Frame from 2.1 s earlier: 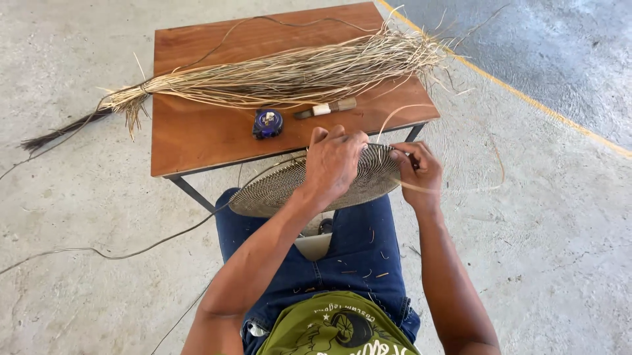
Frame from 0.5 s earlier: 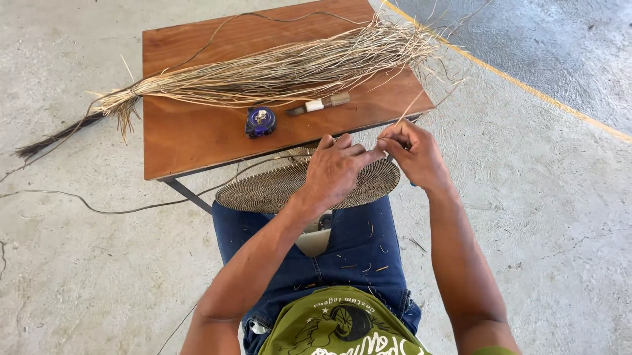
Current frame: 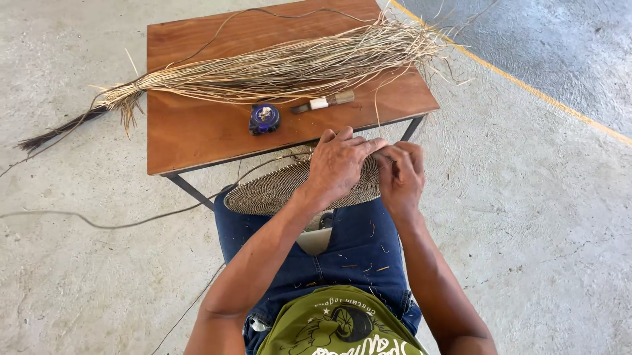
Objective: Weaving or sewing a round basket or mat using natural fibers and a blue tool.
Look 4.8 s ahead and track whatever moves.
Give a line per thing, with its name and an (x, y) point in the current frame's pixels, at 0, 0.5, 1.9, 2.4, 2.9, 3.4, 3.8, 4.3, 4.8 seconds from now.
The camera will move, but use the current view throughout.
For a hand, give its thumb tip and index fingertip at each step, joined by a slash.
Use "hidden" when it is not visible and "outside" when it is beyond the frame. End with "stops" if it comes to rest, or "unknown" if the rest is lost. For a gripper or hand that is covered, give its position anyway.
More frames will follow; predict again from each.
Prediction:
round woven mat: (302, 185) (303, 187) (305, 185) (304, 194) stops
blue-handled tool: hidden (394, 171) (504, 253) (406, 194) (402, 193) (402, 194) (405, 202) (411, 202) (413, 203)
pale fiber weaving strand: (376, 104) (377, 109) (374, 213) (486, 175) (486, 191) (480, 197) (486, 185) (485, 208) (481, 182)
left hand: (364, 155)/(385, 139) (365, 153)/(384, 139) (362, 151)/(369, 139) (365, 168)/(368, 149) (367, 172)/(369, 153) (368, 172)/(369, 155) (368, 172)/(368, 158) (367, 178)/(368, 164) (366, 181)/(368, 167)
right hand: (379, 156)/(383, 150) (381, 157)/(386, 151) (467, 195)/(471, 190) (394, 144)/(395, 141) (399, 141)/(401, 141) (396, 142)/(400, 141) (387, 152)/(388, 147) (379, 160)/(382, 151) (379, 165)/(380, 151)

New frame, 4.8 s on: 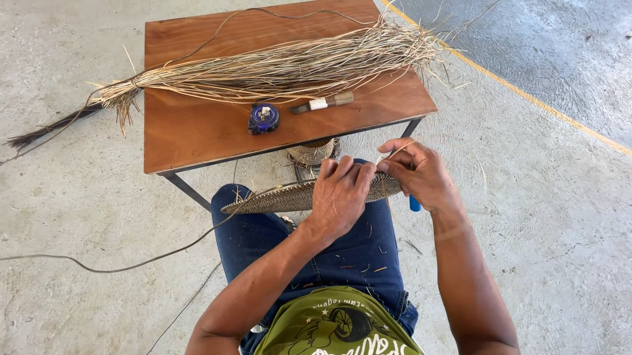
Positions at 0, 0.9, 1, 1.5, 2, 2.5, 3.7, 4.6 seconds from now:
round woven mat: (308, 195) (307, 191) (307, 187) (304, 184) (304, 186) (304, 184) (303, 182) (308, 179)
blue-handled tool: (415, 202) (417, 173) (416, 167) (415, 140) (407, 155) (399, 172) (387, 159) (506, 229)
pale fiber weaving strand: (483, 182) (480, 180) (440, 113) (382, 105) (373, 122) (389, 98) (389, 98) (385, 103)
left hand: (369, 179)/(371, 165) (374, 163)/(371, 156) (373, 167)/(371, 159) (362, 156)/(385, 144) (365, 148)/(382, 136) (366, 148)/(382, 138) (366, 142)/(362, 138) (369, 143)/(363, 141)
right hand: (382, 164)/(383, 150) (398, 156)/(399, 153) (400, 150)/(399, 149) (389, 136)/(391, 130) (408, 165)/(403, 162) (383, 156)/(383, 149) (376, 149)/(378, 144) (570, 248)/(576, 225)

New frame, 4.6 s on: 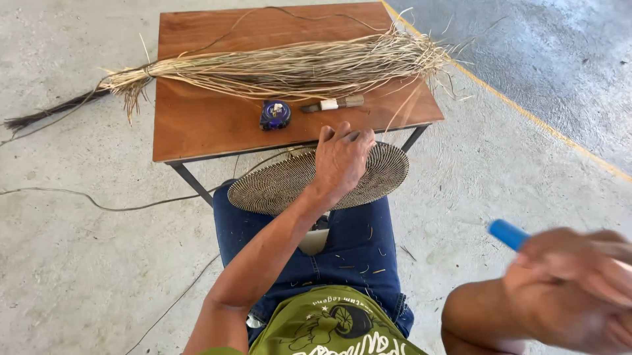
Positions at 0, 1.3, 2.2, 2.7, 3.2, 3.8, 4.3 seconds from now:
round woven mat: (312, 179) (313, 183) (313, 197) (315, 195) (313, 195) (314, 186) (311, 184)
blue-handled tool: (512, 236) (434, 208) (407, 199) (413, 201) (412, 205) (412, 167) hidden
pale fiber weaving strand: (400, 108) (403, 109) (456, 189) (471, 191) (465, 181) (429, 121) (393, 107)
left hand: (375, 148)/(369, 145) (374, 149)/(367, 147) (375, 176)/(373, 167) (378, 174)/(373, 169) (375, 172)/(377, 162) (383, 157)/(377, 152) (378, 157)/(390, 151)
right hand: (574, 255)/(579, 234) (457, 193)/(452, 190) (393, 151)/(392, 145) (406, 147)/(409, 144) (391, 158)/(393, 148) (396, 153)/(397, 150) (391, 140)/(391, 136)

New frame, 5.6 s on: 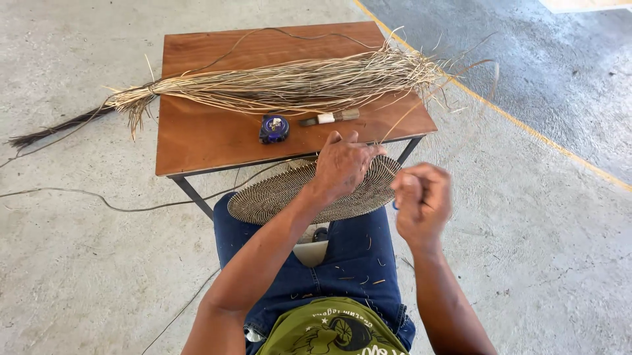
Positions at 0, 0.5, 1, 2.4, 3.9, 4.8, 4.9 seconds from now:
round woven mat: (310, 191) (309, 189) (304, 188) (307, 197) (308, 201) (334, 189) (333, 189)
blue-handled tool: (397, 204) (433, 209) (383, 165) (405, 205) (409, 208) (358, 294) (347, 267)
pale fiber weaving strand: (479, 84) (471, 125) (398, 115) (422, 162) (416, 156) (432, 162) (423, 154)
left hand: (369, 158)/(383, 149) (371, 152)/(372, 140) (366, 151)/(364, 148) (361, 173)/(367, 158) (371, 182)/(367, 175) (369, 170)/(361, 160) (368, 169)/(361, 159)
right hand: (412, 176)/(416, 173) (461, 180)/(461, 172) (371, 160)/(377, 151) (383, 157)/(383, 153) (377, 169)/(377, 157) (351, 264)/(349, 253) (343, 272)/(339, 259)

